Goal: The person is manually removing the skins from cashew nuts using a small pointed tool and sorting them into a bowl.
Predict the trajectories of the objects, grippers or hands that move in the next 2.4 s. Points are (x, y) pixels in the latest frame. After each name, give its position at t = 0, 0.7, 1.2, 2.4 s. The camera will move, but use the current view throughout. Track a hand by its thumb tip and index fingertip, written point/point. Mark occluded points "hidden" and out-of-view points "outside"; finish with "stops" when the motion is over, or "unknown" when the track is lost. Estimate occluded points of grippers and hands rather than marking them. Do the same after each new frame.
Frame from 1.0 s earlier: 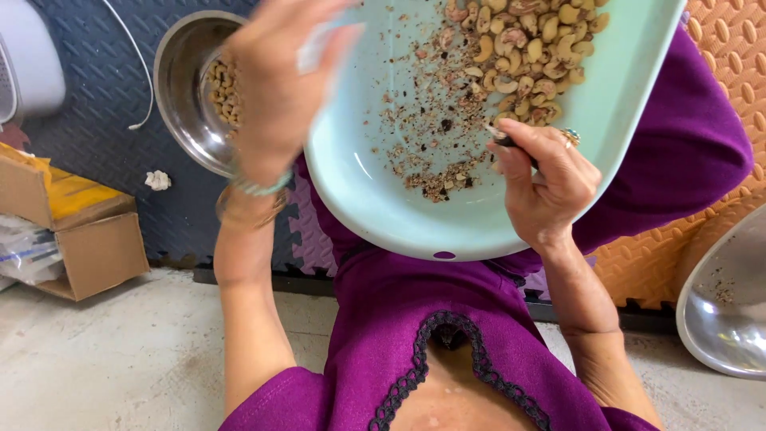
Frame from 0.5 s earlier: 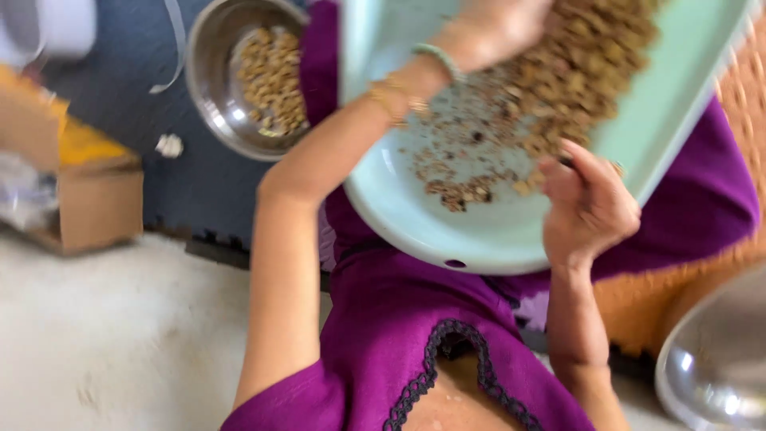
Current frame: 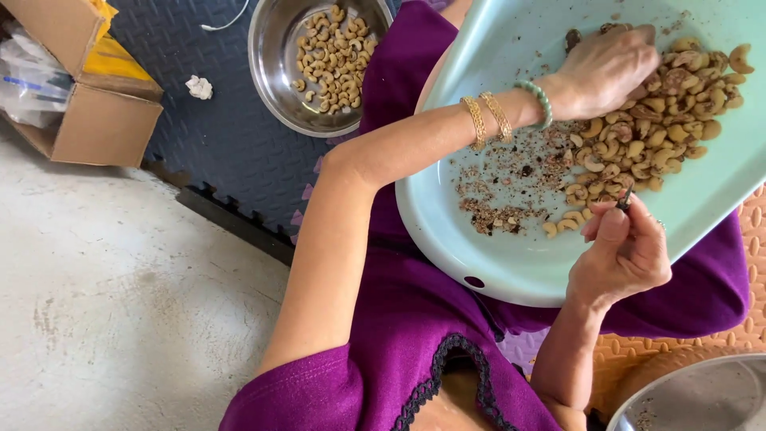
small pointed peeling knife: (624, 202) (630, 181) (619, 181) (551, 194)
cashew nut: hidden (640, 132) (596, 179) (546, 168)
left hand: (622, 71)/(624, 77) (627, 138)/(640, 126) (580, 190)/(605, 165) (532, 197)/(563, 157)
right hand: (622, 208)/(629, 198) (614, 188)/(643, 170) (590, 184)/(613, 167) (548, 200)/(555, 182)

